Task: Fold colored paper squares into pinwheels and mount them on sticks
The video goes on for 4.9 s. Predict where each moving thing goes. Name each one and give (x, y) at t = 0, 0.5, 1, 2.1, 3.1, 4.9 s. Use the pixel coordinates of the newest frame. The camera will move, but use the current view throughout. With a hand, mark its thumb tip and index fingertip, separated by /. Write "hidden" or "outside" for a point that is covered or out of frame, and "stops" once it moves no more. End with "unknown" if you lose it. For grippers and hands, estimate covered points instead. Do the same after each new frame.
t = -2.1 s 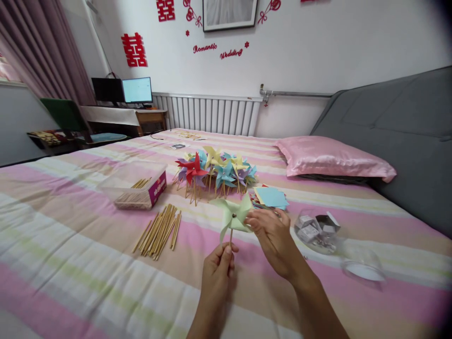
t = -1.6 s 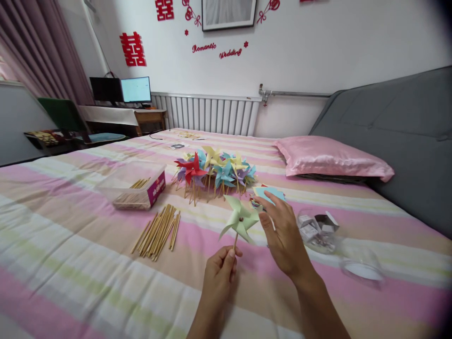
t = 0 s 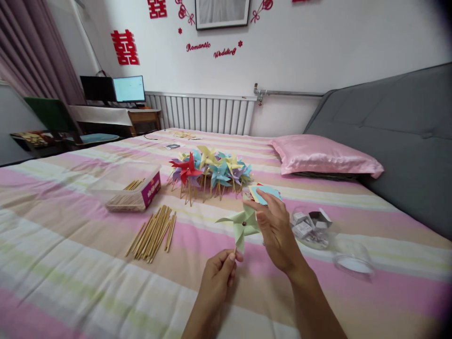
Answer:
light green paper pinwheel on a stick: (244, 223) (243, 223) (250, 227) (249, 224) (237, 220) (216, 199)
right hand: (258, 212)/(246, 200) (257, 211)/(254, 199) (253, 225)/(245, 221) (248, 223)/(243, 218) (260, 214)/(258, 205) (218, 233)/(220, 236)

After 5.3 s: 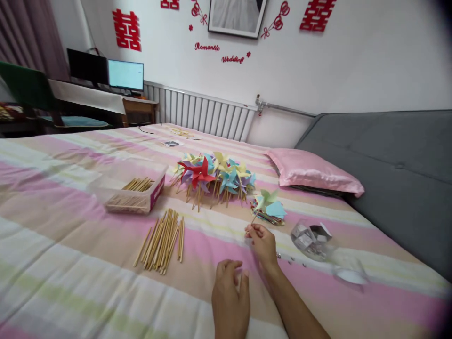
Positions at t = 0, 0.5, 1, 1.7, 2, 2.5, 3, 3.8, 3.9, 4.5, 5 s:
light green paper pinwheel on a stick: (266, 203) (261, 193) (257, 186) (251, 180) (248, 177) stops
light blue paper square: (273, 207) (273, 207) (273, 207) (273, 207) (273, 207) (273, 207) (273, 207) (271, 200) (270, 200) (290, 185) (254, 250)
left hand: (245, 271)/(245, 265) (244, 267)/(243, 262) (242, 267)/(242, 262) (243, 267)/(243, 261) (242, 267)/(242, 261) (243, 267)/(242, 261) (245, 266)/(242, 260) (245, 267)/(243, 261) (245, 267)/(243, 262) (245, 269)/(242, 263) (237, 257)/(236, 251)

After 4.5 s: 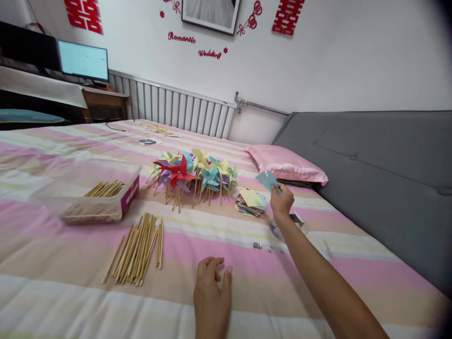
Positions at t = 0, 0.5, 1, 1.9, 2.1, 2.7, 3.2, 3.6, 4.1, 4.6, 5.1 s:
light blue paper square: (268, 181) (252, 259) (262, 277) (277, 280) (282, 280) (282, 302) (274, 298) (272, 301) (268, 300) stops
left hand: (227, 268)/(225, 262) (218, 257)/(218, 252) (222, 261)/(222, 255) (221, 258)/(232, 260) (218, 258)/(235, 257) (245, 270)/(241, 265) (241, 268)/(237, 263) (248, 273)/(245, 266) (248, 274)/(245, 270) (250, 276)/(248, 276) (254, 280)/(247, 276)
right hand: (273, 187)/(272, 184) (242, 241)/(240, 235) (248, 247)/(239, 248) (255, 254)/(245, 243) (257, 253)/(246, 239) (253, 265)/(242, 236) (268, 279)/(259, 279) (267, 291)/(262, 294) (255, 288)/(260, 291) (254, 292)/(259, 292) (250, 288)/(256, 284)

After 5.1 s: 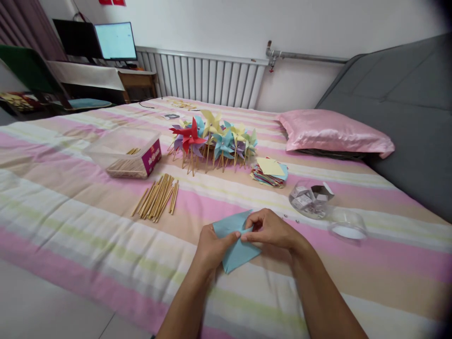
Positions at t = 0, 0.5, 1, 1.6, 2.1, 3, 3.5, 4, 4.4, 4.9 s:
light blue paper square: (238, 239) (234, 229) (235, 227) (234, 227) (235, 230) (220, 221) (222, 220) stops
left hand: (244, 232)/(241, 229) (237, 223)/(234, 218) (240, 225)/(237, 222) (238, 223)/(233, 219) (236, 223)/(232, 222) (222, 216)/(220, 217) (223, 216)/(222, 215) (226, 217)/(225, 215) (227, 217)/(225, 216) (224, 216)/(222, 213)
right hand: (241, 239)/(249, 237) (238, 221)/(240, 198) (240, 218)/(242, 195) (238, 218)/(240, 196) (248, 205)/(251, 190) (231, 234)/(229, 235) (228, 219)/(231, 223) (230, 218)/(235, 223) (230, 219)/(235, 223) (227, 215)/(241, 195)

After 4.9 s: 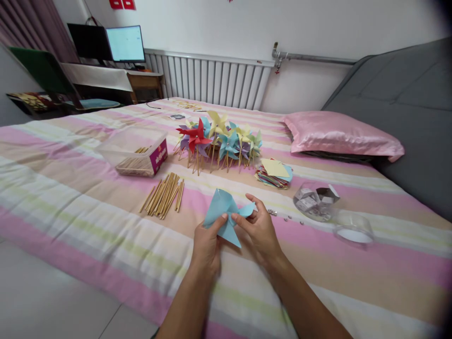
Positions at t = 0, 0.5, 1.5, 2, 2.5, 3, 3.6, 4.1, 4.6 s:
light blue paper square: (229, 216) (238, 220) (226, 218) (222, 215) (223, 217) (223, 215) (228, 215) stops
left hand: (229, 214)/(227, 212) (230, 212)/(235, 217) (228, 213)/(223, 214) (223, 210)/(219, 211) (224, 211)/(220, 211) (226, 212)/(224, 213) (229, 213)/(227, 211) stops
right hand: (232, 213)/(246, 195) (243, 213)/(245, 198) (253, 206)/(255, 192) (240, 236)/(229, 229) (234, 234)/(226, 231) (229, 223)/(228, 227) (233, 215)/(233, 221) (234, 217)/(234, 222) (232, 217)/(240, 215)

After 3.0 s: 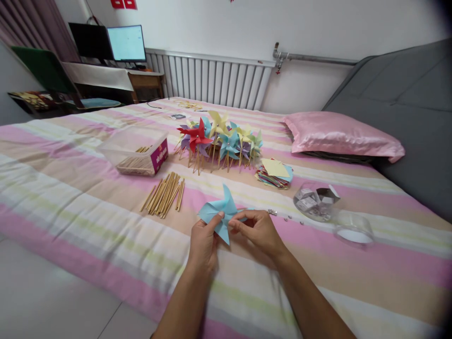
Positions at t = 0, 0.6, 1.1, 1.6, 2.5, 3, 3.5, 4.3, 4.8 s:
light blue paper square: (224, 215) (228, 215) (230, 214) (228, 215) (242, 219) (245, 231) (235, 221) (221, 216) (225, 213)
left hand: (226, 211)/(224, 213) (229, 212)/(228, 210) (231, 213)/(229, 209) (229, 212)/(227, 210) (236, 214)/(239, 216) (249, 229)/(245, 232) (234, 219)/(232, 220) (224, 212)/(218, 218) (226, 213)/(224, 215)
right hand: (230, 222)/(228, 227) (234, 214)/(233, 220) (234, 216)/(234, 221) (233, 216)/(241, 214) (245, 217)/(246, 199) (246, 231)/(243, 204) (244, 218)/(247, 194) (227, 234)/(223, 232) (231, 221)/(231, 223)

